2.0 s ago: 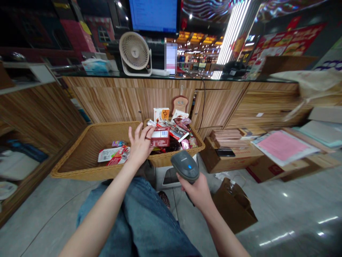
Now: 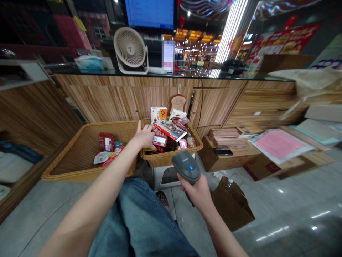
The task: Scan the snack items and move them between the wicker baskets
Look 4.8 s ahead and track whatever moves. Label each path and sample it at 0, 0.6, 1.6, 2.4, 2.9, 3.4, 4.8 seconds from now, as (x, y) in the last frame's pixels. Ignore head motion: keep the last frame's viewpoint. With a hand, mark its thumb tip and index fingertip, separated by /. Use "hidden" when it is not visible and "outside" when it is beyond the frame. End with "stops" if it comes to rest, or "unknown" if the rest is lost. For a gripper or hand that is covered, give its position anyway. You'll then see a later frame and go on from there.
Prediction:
gray handheld barcode scanner: (186, 167) (186, 167) (175, 171) (179, 170) (178, 171) (176, 169) (167, 170)
dark red snack packet: (159, 138) (158, 137) (137, 128) hidden hidden hidden hidden
small orange snack stick: hidden hidden hidden (148, 128) (148, 128) (143, 132) (127, 147)
left hand: (156, 149)/(158, 130) (153, 143)/(159, 128) (142, 137)/(129, 122) (150, 128)/(151, 129) (140, 122)/(141, 125) (138, 132)/(139, 132) unknown
right hand: (178, 176)/(183, 185) (178, 176)/(182, 184) (170, 181)/(174, 187) (173, 180)/(177, 185) (173, 181)/(175, 184) (170, 179)/(174, 184) (163, 181)/(165, 184)

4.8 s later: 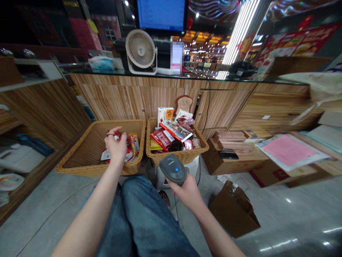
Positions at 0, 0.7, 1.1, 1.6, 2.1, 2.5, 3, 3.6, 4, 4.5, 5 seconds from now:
gray handheld barcode scanner: (173, 169) (184, 170) (186, 170) (185, 170) (175, 165) (176, 167) (177, 170) (184, 169) stops
white and orange Dove chocolate box: (166, 115) (167, 114) (165, 114) (162, 127) (161, 129) (152, 125) (108, 137) (105, 142) stops
red-edged snack pouch with pale blue back: (176, 130) (176, 130) (176, 130) (176, 130) (176, 130) (176, 130) (176, 130) (176, 130) (180, 129) (167, 138) (164, 140)
right hand: (168, 180)/(170, 183) (178, 179)/(182, 183) (180, 179)/(184, 184) (178, 179)/(181, 185) (172, 174)/(173, 174) (172, 176)/(173, 176) (173, 179)/(174, 180) (180, 177)/(183, 182) (182, 177)/(185, 182) (181, 177)/(184, 183) (179, 178)/(183, 184)

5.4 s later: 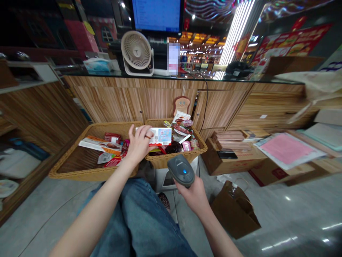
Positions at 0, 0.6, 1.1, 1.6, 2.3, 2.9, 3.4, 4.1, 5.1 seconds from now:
red-edged snack pouch with pale blue back: (159, 136) (152, 131) (126, 144) (126, 144) (126, 144) (126, 144) (126, 144) hidden hidden
dark red snack packet: (163, 141) (163, 141) (163, 141) (163, 141) (165, 140) (161, 139) (159, 139) (124, 144) (124, 144)
bright red snack box: hidden hidden hidden hidden hidden hidden hidden (161, 143) (161, 136)
left hand: (154, 143)/(153, 136) (151, 139)/(145, 132) (145, 136)/(140, 124) (159, 146)/(167, 132) (156, 145)/(163, 131) (155, 147)/(157, 127) (155, 146)/(156, 126) (154, 145)/(160, 129) (153, 143)/(154, 125)

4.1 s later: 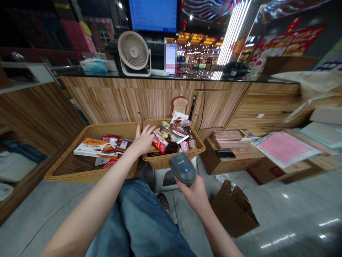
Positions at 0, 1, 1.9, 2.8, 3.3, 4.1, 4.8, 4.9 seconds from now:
bright red snack box: (160, 143) (159, 137) (138, 128) (128, 149) stops
yellow snack box: (153, 150) (153, 150) (153, 150) (157, 143) (157, 135) (144, 128) (126, 132) (119, 138)
left hand: (153, 145)/(159, 129) (151, 144)/(152, 126) (144, 137)/(125, 125) (155, 152)/(156, 136) (153, 144)/(155, 126) (132, 125)/(152, 128) (111, 135)/(133, 129) (105, 136)/(125, 129)
right hand: (176, 177)/(180, 182) (176, 178)/(179, 182) (173, 177)/(176, 180) (178, 176)/(182, 181) (179, 176)/(182, 181) (173, 177)/(175, 184) (170, 181)/(173, 188) (170, 181)/(174, 188)

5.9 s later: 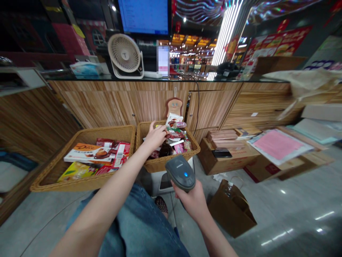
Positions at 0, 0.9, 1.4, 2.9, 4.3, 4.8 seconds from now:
maroon snack pouch with white label: (170, 133) (159, 132) (121, 133) (104, 151) stops
yellow and blue snack packet: hidden hidden (162, 129) (165, 134) (126, 131) (113, 141)
left hand: (166, 138)/(172, 136) (149, 134)/(148, 133) (113, 131)/(109, 134) (166, 142)/(160, 131) (135, 140)/(111, 129) (148, 141)/(141, 125)

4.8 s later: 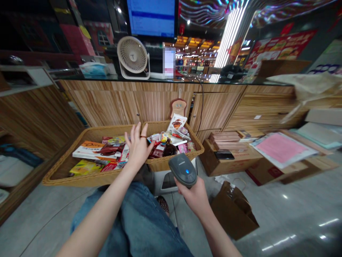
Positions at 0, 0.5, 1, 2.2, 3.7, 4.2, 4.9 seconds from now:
gray handheld barcode scanner: (183, 170) (190, 171) (191, 169) (181, 157) (189, 160) (186, 159) (178, 158)
white printed snack pouch: (177, 139) (177, 139) (180, 135) (158, 125) (100, 159) stops
small white chocolate box: (177, 124) (177, 124) (177, 124) (177, 124) (178, 122) (173, 120) (157, 134)
left hand: (153, 140)/(147, 125) (188, 142)/(186, 137) (179, 138)/(171, 137) (155, 141)/(155, 120) (179, 123)/(176, 111) (168, 117)/(169, 115) (150, 137)/(151, 134)
right hand: (176, 178)/(179, 185) (183, 179)/(187, 187) (184, 177)/(188, 185) (175, 163)/(177, 168) (183, 167)/(187, 173) (180, 167)/(184, 172) (172, 166)/(175, 171)

